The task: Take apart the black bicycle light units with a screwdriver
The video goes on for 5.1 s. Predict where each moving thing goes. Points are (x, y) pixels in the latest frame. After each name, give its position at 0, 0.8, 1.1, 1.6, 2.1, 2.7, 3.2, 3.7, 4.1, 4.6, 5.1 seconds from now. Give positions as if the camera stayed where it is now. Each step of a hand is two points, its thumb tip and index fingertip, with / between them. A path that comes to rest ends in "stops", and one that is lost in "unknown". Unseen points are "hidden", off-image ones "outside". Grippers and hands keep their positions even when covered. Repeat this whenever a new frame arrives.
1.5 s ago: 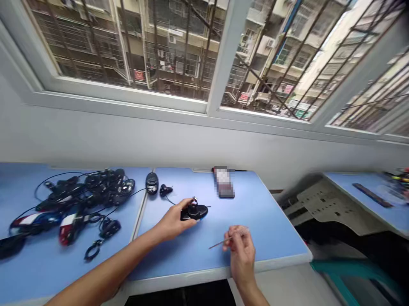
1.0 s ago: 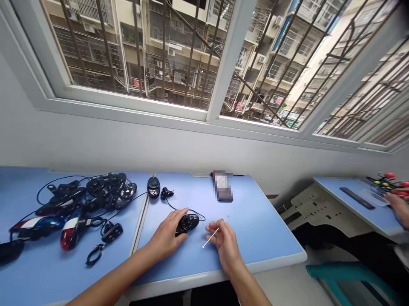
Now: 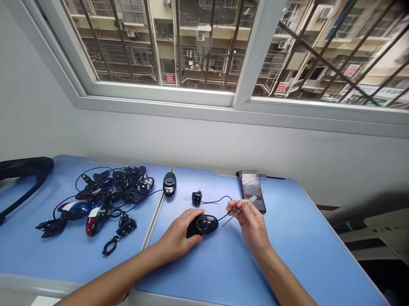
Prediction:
black bicycle light with red, white and blue lens: (203, 225) (205, 217) (204, 219) (206, 222) (206, 221) (206, 223) (206, 221) stops
small clear-handled screwdriver: (238, 207) (231, 211) (224, 207) (219, 205) (217, 201) (217, 207) (218, 206) (216, 211) (218, 211) (218, 210) (216, 200)
black ring mounting clamp: (206, 222) (207, 211) (207, 214) (209, 215) (210, 213) (211, 215) (209, 213) (210, 215) (210, 215) (209, 213) (209, 211)
left hand: (196, 237)/(206, 212) (203, 229)/(206, 210) (202, 230)/(208, 211) (205, 232)/(211, 214) (205, 232)/(210, 212) (207, 233)/(212, 214) (204, 231)/(211, 213) (203, 232)/(211, 212) (204, 231)/(212, 212) stops
right hand: (242, 201)/(237, 208) (227, 210)/(225, 212) (222, 205)/(221, 213) (214, 206)/(217, 213) (211, 198)/(218, 206) (214, 211)/(217, 216) (216, 199)/(219, 203) (236, 207)/(229, 220) (230, 210)/(226, 217) (221, 209)/(223, 211) (214, 197)/(216, 187)

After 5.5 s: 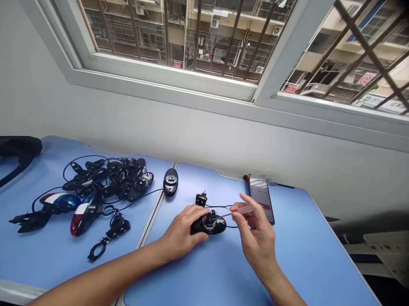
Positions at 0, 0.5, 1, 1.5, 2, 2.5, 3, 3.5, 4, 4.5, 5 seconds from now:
small clear-handled screwdriver: (236, 212) (237, 213) (234, 218) (241, 216) (248, 212) (241, 209) (238, 209) (245, 213) (242, 215) (239, 220) (235, 229)
black ring mounting clamp: (212, 216) (211, 218) (212, 219) (214, 218) (199, 198) (187, 196) (191, 201) stops
left hand: (205, 235)/(213, 212) (205, 237)/(213, 214) (205, 238)/(213, 214) (212, 225)/(215, 222) (203, 202)/(201, 204) (188, 202)/(185, 203) (190, 206)/(187, 203) (201, 238)/(211, 219) (197, 239)/(207, 218) (202, 242)/(201, 216) (202, 237)/(203, 215)
right hand: (236, 210)/(237, 198) (241, 214)/(245, 196) (236, 219)/(231, 214) (242, 217)/(238, 213) (253, 207)/(248, 206) (245, 205)/(240, 204) (243, 205)/(238, 206) (246, 207)/(242, 212) (241, 211)/(238, 218) (238, 218)/(233, 223) (244, 228)/(235, 234)

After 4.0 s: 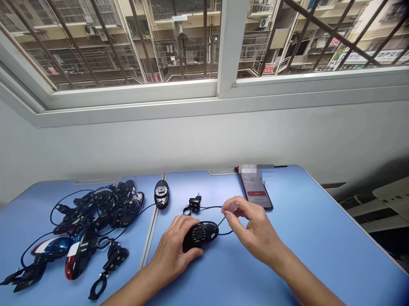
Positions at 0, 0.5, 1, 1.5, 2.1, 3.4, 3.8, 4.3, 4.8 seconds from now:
small clear-handled screwdriver: (228, 213) (229, 219) (226, 229) (230, 218) (229, 210) (227, 214) stops
left hand: (197, 247)/(201, 224) (201, 250)/(196, 223) (199, 245)/(198, 221) (200, 242)/(199, 220) (197, 238)/(196, 218) stops
right hand: (226, 210)/(225, 218) (226, 217)/(224, 223) (234, 225)/(227, 234) (230, 215)/(231, 224) (229, 206)/(228, 204) (230, 208)/(221, 198) (235, 206)/(223, 203) (227, 211)/(222, 212) (230, 211)/(223, 205)

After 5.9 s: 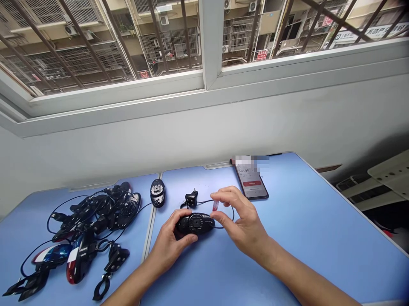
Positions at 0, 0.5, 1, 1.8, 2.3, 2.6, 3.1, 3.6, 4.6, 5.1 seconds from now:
black bicycle light with red, white and blue lens: (195, 224) (195, 224) (195, 224) (192, 216) (199, 219) (199, 217) (194, 214) (199, 223) stops
small clear-handled screwdriver: (215, 207) (218, 204) (219, 202) (223, 200) (224, 198) (226, 196) (231, 191) (200, 222) (185, 226) (176, 224)
left hand: (195, 233)/(194, 214) (195, 233)/(194, 214) (195, 232)/(194, 214) (186, 225)/(197, 218) (189, 232)/(210, 230) (190, 231)/(210, 228) (193, 222)/(188, 206) (202, 234)/(196, 214) (200, 232)/(196, 216) (198, 232)/(194, 217)
right hand: (216, 206)/(212, 199) (223, 201)/(212, 189) (220, 203)/(212, 186) (226, 197)/(219, 182) (224, 193)/(216, 181) (226, 193)/(218, 181) (231, 188)/(231, 176) (209, 221)/(204, 216) (192, 221)/(181, 222) (183, 220)/(173, 228)

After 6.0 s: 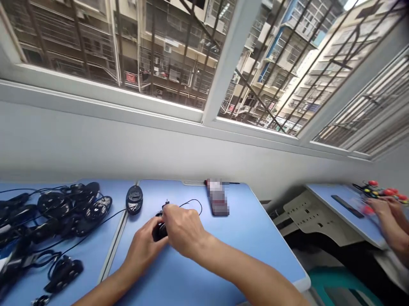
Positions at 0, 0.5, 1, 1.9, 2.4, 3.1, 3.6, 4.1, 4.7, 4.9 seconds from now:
small clear-handled screwdriver: (160, 222) (164, 222) (168, 222) (162, 225) (165, 215) (165, 212) (167, 212) (169, 220) (168, 221) (168, 217)
left hand: (168, 232)/(167, 225) (169, 234)/(164, 229) (169, 237)/(168, 224) (171, 239)/(169, 226) (172, 239)/(169, 223) (170, 235)/(169, 227) (172, 239)/(169, 224) stops
right hand: (165, 219)/(164, 216) (157, 227)/(149, 223) (170, 218)/(168, 226) (169, 220)/(161, 228) (172, 214)/(159, 205) (169, 217)/(164, 210) (170, 211)/(169, 207) (172, 218)/(165, 221) (174, 219)/(166, 227) (172, 214)/(168, 212)

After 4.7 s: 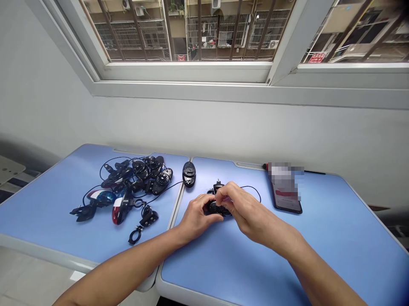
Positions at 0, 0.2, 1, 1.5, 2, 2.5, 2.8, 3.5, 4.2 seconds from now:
small clear-handled screwdriver: (220, 201) (221, 197) (222, 191) (225, 199) (221, 195) (223, 195) (224, 191) (221, 194) (223, 194)
right hand: (227, 201)/(220, 206) (226, 194)/(221, 191) (224, 193)/(222, 197) (219, 198)/(218, 203) (226, 194)/(214, 188) (226, 193)/(215, 182) (226, 193)/(219, 175) (226, 192)/(216, 175) (225, 193)/(223, 172)

